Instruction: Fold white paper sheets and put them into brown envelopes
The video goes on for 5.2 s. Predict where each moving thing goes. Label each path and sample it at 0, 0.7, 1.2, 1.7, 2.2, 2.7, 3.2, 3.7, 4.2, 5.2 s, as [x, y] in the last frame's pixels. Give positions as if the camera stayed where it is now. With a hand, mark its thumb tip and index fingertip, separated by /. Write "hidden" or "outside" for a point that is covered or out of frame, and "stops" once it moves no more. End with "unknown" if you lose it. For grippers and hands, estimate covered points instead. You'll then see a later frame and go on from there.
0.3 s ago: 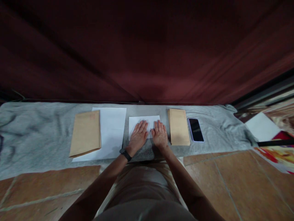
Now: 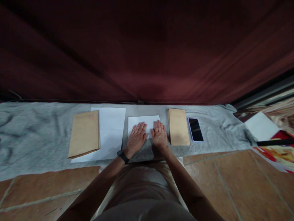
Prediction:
folded white paper sheet: [144, 127] [144, 127] [144, 127] [144, 127] [144, 127] [149, 124] [148, 125] [145, 131] [145, 133] [145, 129]
left hand: [147, 134]/[146, 126] [145, 135]/[145, 126] [138, 133]/[138, 125] [146, 120]/[145, 117] [146, 119]/[145, 118] [146, 116]/[145, 116] [133, 126]/[139, 127] [136, 147]/[146, 141] [137, 150]/[141, 148] [135, 132]/[135, 134]
right hand: [152, 131]/[155, 122] [151, 136]/[151, 128] [156, 138]/[156, 129] [155, 138]/[156, 129] [155, 137]/[156, 129] [162, 133]/[165, 126] [165, 134]/[162, 132] [155, 149]/[149, 144] [155, 150]/[151, 147] [155, 133]/[156, 134]

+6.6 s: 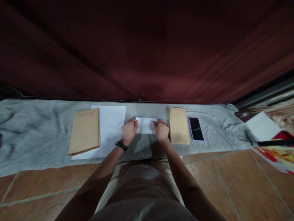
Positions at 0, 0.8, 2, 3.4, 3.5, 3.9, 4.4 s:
left hand: [136, 122]/[134, 122] [135, 121]/[133, 121] [144, 128]/[141, 119] [138, 128]/[135, 119] [138, 127]/[135, 118] [146, 129]/[144, 120] [138, 128]/[134, 120]
right hand: [154, 123]/[158, 124] [144, 129]/[147, 121] [152, 128]/[155, 120] [150, 127]/[153, 119] [151, 127]/[154, 119] [151, 127]/[154, 119] [152, 128]/[156, 120]

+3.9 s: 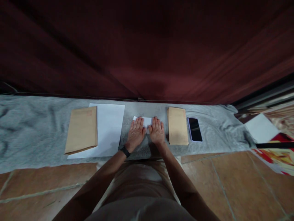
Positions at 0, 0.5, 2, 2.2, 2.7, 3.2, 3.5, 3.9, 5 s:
left hand: [145, 129]/[143, 119] [137, 128]/[133, 119] [144, 134]/[147, 125] [148, 138]/[149, 129] [148, 142]/[151, 132] [148, 142]/[150, 132] [148, 142]/[150, 132] [147, 142]/[147, 131] [149, 130]/[149, 122]
right hand: [150, 127]/[153, 119] [151, 128]/[156, 120] [149, 136]/[153, 127] [150, 137]/[152, 127] [151, 136]/[152, 128] [148, 139]/[149, 129] [148, 140]/[151, 130] [150, 141]/[153, 131] [150, 132]/[150, 123]

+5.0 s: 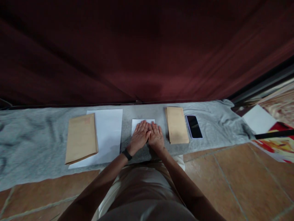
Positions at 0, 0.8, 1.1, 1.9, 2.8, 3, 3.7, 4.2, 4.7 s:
folded white paper sheet: [143, 127] [144, 127] [144, 127] [144, 127] [144, 127] [144, 127] [143, 127] [153, 120] [146, 129]
left hand: [149, 132]/[148, 124] [142, 130]/[139, 121] [142, 130]/[139, 121] [140, 130]/[135, 120] [131, 134]/[132, 124] [132, 132]/[132, 124] [138, 129]/[136, 128] [142, 130]/[140, 127] [136, 132]/[135, 124]
right hand: [150, 133]/[149, 125] [147, 128]/[149, 121] [148, 128]/[152, 121] [152, 131]/[155, 122] [157, 134]/[156, 124] [157, 133]/[156, 125] [149, 137]/[149, 127] [156, 126]/[153, 125] [149, 138]/[145, 139]

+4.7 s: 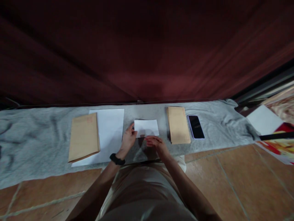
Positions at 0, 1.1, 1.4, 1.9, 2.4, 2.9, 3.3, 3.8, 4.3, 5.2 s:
left hand: [137, 132]/[136, 124] [146, 131]/[146, 122] [143, 132]/[142, 123] [143, 132]/[143, 123] [140, 132]/[138, 123] [147, 135]/[147, 126] [145, 140]/[142, 129] [141, 141]/[139, 130] [150, 134]/[150, 124] [145, 131]/[145, 123]
right hand: [150, 138]/[146, 138] [150, 133]/[149, 125] [147, 130]/[147, 123] [146, 130]/[146, 122] [151, 131]/[153, 123] [154, 132]/[155, 124] [154, 132]/[155, 124] [146, 142]/[146, 132] [151, 143]/[152, 133] [150, 134]/[150, 126]

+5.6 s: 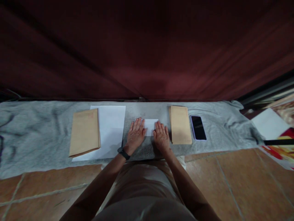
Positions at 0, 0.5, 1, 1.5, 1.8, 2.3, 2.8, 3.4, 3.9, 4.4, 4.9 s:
folded white paper sheet: [147, 128] [147, 127] [147, 127] [147, 127] [147, 127] [147, 128] [146, 128] [147, 128] [144, 117] [149, 131] [149, 131]
left hand: [145, 130]/[144, 121] [141, 130]/[139, 121] [135, 131]/[136, 123] [145, 137]/[146, 129] [142, 137]/[145, 130] [139, 139]/[142, 131] [141, 138]/[142, 130] [141, 139]/[142, 130] [133, 135]/[130, 124] [146, 137]/[149, 129] [149, 136]/[150, 127]
right hand: [155, 132]/[156, 123] [157, 133]/[158, 124] [159, 133]/[159, 125] [159, 133]/[159, 125] [159, 133]/[159, 125] [140, 133]/[140, 126] [150, 124]/[150, 117] [153, 122]/[152, 120] [157, 122]/[152, 120] [159, 140]/[151, 139] [145, 131]/[143, 123]

